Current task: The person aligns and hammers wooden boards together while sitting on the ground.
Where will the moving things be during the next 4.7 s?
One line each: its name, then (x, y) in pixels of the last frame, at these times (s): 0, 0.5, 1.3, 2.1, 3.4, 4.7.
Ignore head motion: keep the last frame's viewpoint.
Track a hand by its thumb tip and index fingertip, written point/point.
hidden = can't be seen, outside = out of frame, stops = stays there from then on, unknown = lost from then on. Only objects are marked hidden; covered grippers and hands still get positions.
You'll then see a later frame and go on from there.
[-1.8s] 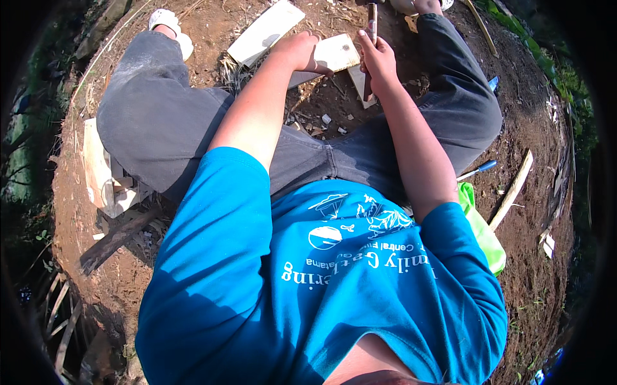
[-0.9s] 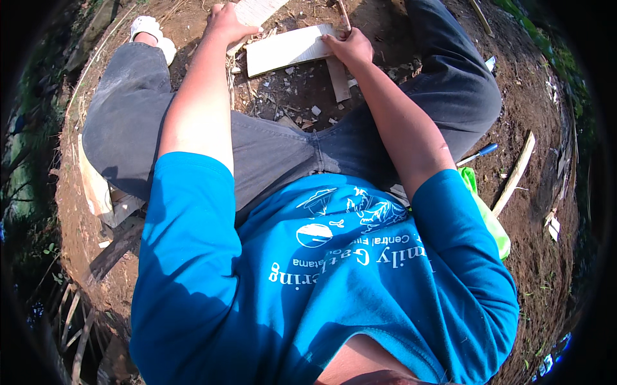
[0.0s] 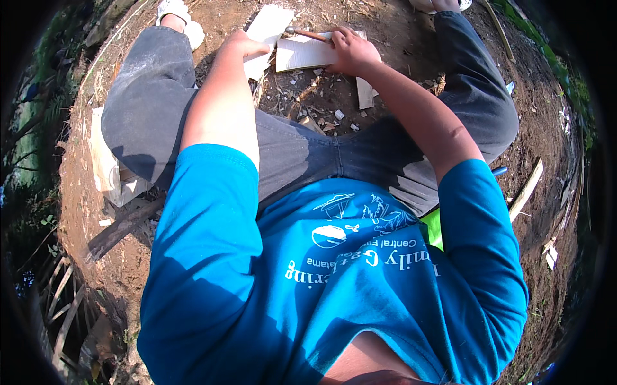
small hammer with wooden handle: (310, 35) (333, 13) (376, 10) (345, 8) outside (376, 8)
wide pale board with a knot: (313, 52) (314, 27) (317, 30) (316, 28) (324, 30) (347, 11)
wide pale board: (264, 39) (273, 45) (235, 52) stops
narrow pale wooden slat: hidden hidden hidden hidden (60, 155) (291, 20)
narrow tan wooden slat: (364, 91) (355, 81) (350, 77) (350, 77) (350, 77) (362, 70)
left hand: (266, 51)/(248, 45) (262, 43)/(259, 42) (288, 48)/(271, 8) outside (89, 165)/(91, 146) (294, 37)/(272, 26)
right hand: (329, 69)/(336, 40) (332, 50)/(347, 30) (350, 22)/(373, 23) (334, 37)/(354, 28) (333, 25)/(356, 3) (353, 32)/(378, 20)

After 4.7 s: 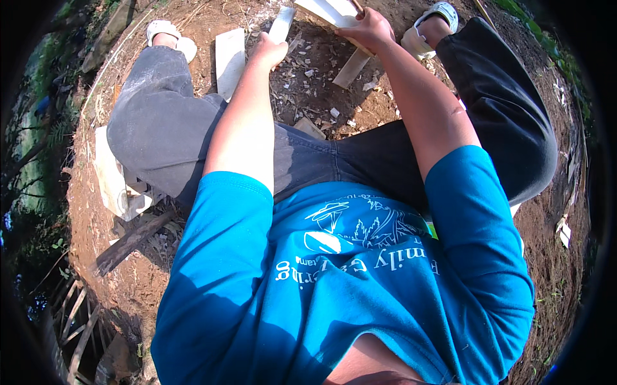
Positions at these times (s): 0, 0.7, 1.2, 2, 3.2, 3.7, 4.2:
small hammer with wooden handle: (358, 7) (363, 8) (345, 14) (312, 17) (374, 15) outside (298, 14)
wide pale board with a knot: (331, 13) (342, 15) (322, 22) (307, 33) (319, 32) (319, 32) (314, 30)
narrow pale wooden slat: (280, 28) (303, 46) (292, 50) (283, 63) (286, 67) (297, 68) (303, 65)
left hand: (284, 44)/(262, 36) (304, 57)/(297, 55) (300, 55)/(286, 46) (291, 67)/(272, 55) (293, 51)/(272, 27) (300, 55)/(270, 39) (300, 55)/(281, 36)
right hand: (339, 32)/(361, 18) (339, 32)/(364, 22) (333, 44)/(353, 27) (321, 46)/(328, 26) (350, 32)/(369, 34) (321, 30)/(346, 10) (317, 45)/(319, 21)

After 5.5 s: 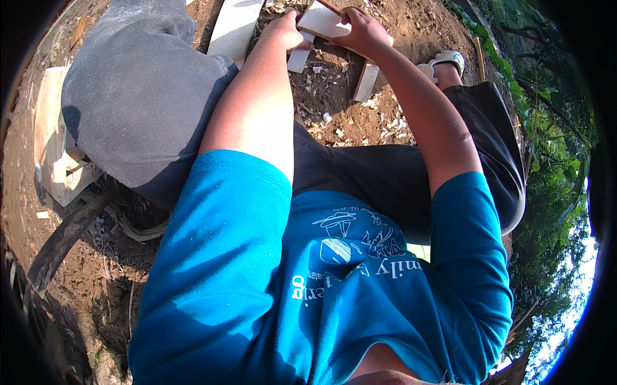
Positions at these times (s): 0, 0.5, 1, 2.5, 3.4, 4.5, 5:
small hammer with wooden handle: (331, 7) (331, 8) (351, 14) (351, 12) hidden hidden (473, 166)
wide pale board with a knot: (335, 27) (339, 28) (335, 26) (336, 24) (365, 33) stops
left hand: (308, 44)/(294, 14) (311, 46)/(295, 17) (312, 47)/(298, 18) (311, 45)/(298, 16) (307, 42)/(297, 16) (275, 19)/(272, 11) (265, 17)/(248, 22)
right hand: (332, 40)/(345, 19) (330, 42)/(344, 19) (348, 49)/(365, 25) (353, 45)/(363, 24) (388, 20)/(401, 26) (547, 80)/(544, 86) (471, 157)/(461, 163)

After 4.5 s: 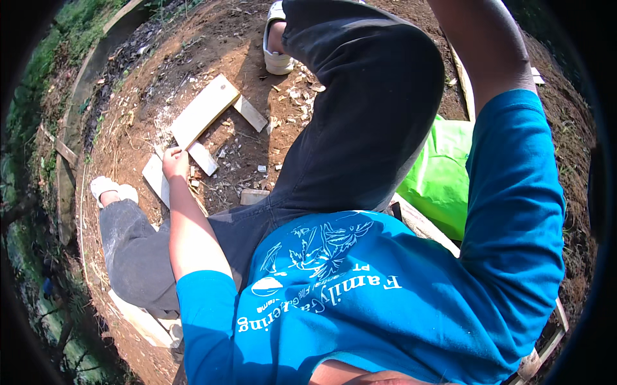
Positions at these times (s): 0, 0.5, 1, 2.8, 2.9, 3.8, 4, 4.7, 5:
small hammer with wooden handle: hidden (408, 44) (375, 54) (348, 23) (347, 24) (373, 13) (391, 10) (195, 47) (193, 95)
left hand: (184, 151)/(178, 149) (178, 158)/(175, 170) (176, 154)/(172, 159) (181, 153)/(179, 158) (182, 152)/(179, 157) (185, 149)/(181, 155) (189, 142)/(185, 150) (115, 112)/(120, 95) (135, 120)/(142, 114)
right hand: outside (395, 42)/(399, 56) (371, 60)/(374, 60) (347, 39)/(351, 39) (347, 38)/(352, 39) (360, 21)/(362, 24) (374, 14)/(378, 16) (130, 95)/(135, 70) (142, 120)/(149, 104)

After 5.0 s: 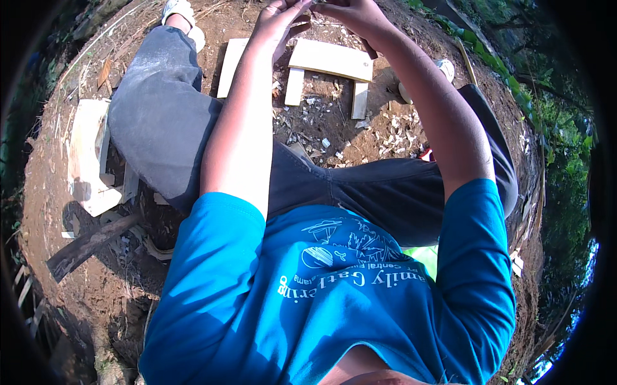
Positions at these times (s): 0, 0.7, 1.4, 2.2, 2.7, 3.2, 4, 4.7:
small hammer with wooden handle: (366, 44) (385, 52) (387, 55) (385, 58) (379, 55) (381, 66) (382, 68) (382, 55)
wide pale board with a knot: (331, 59) (332, 57) (333, 59) (333, 59) (328, 56) (339, 57) (342, 61) (350, 59)
left hand: outside/(306, 2) (275, 46)/(274, 53) (297, 60)/(282, 56) (294, 62)/(282, 57) (296, 46)/(279, 36) (304, 72)/(304, 42) (290, 41)/(276, 39) (299, 36)/(298, 32)
right hand: (314, 7)/(328, 5) (361, 61)/(379, 67) (362, 65)/(381, 71) (361, 66)/(377, 74) (355, 61)/(371, 69) (362, 62)/(370, 75) (367, 61)/(374, 75) (361, 53)/(372, 67)

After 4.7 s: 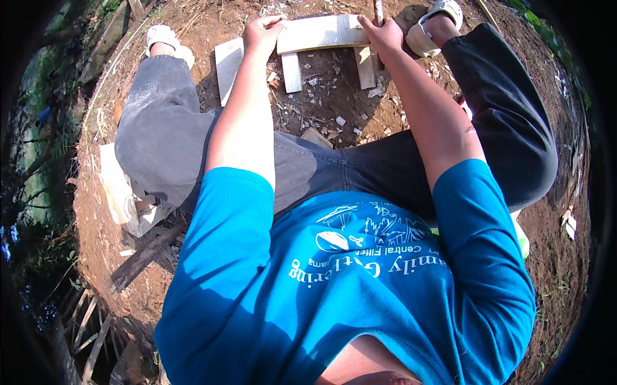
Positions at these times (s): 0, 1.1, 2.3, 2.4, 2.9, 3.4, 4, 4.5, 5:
small hammer with wooden handle: (379, 13) (389, 29) (307, 39) (310, 33) (322, 38) (312, 35) (309, 38) (307, 27) (301, 24)
left hand: (284, 21)/(282, 16) (280, 28)/(280, 23) (288, 19)/(294, 18) (279, 23)/(281, 20) (300, 28)/(301, 26) (283, 26)/(281, 19) (309, 68)/(280, 48) stops
right hand: (355, 18)/(374, 29) outside/(387, 6) (323, 57)/(329, 47) (310, 51)/(314, 42) (333, 57)/(336, 46) (314, 55)/(320, 49) (312, 52)/(325, 59) (310, 35)/(309, 42) (310, 39)/(310, 42)

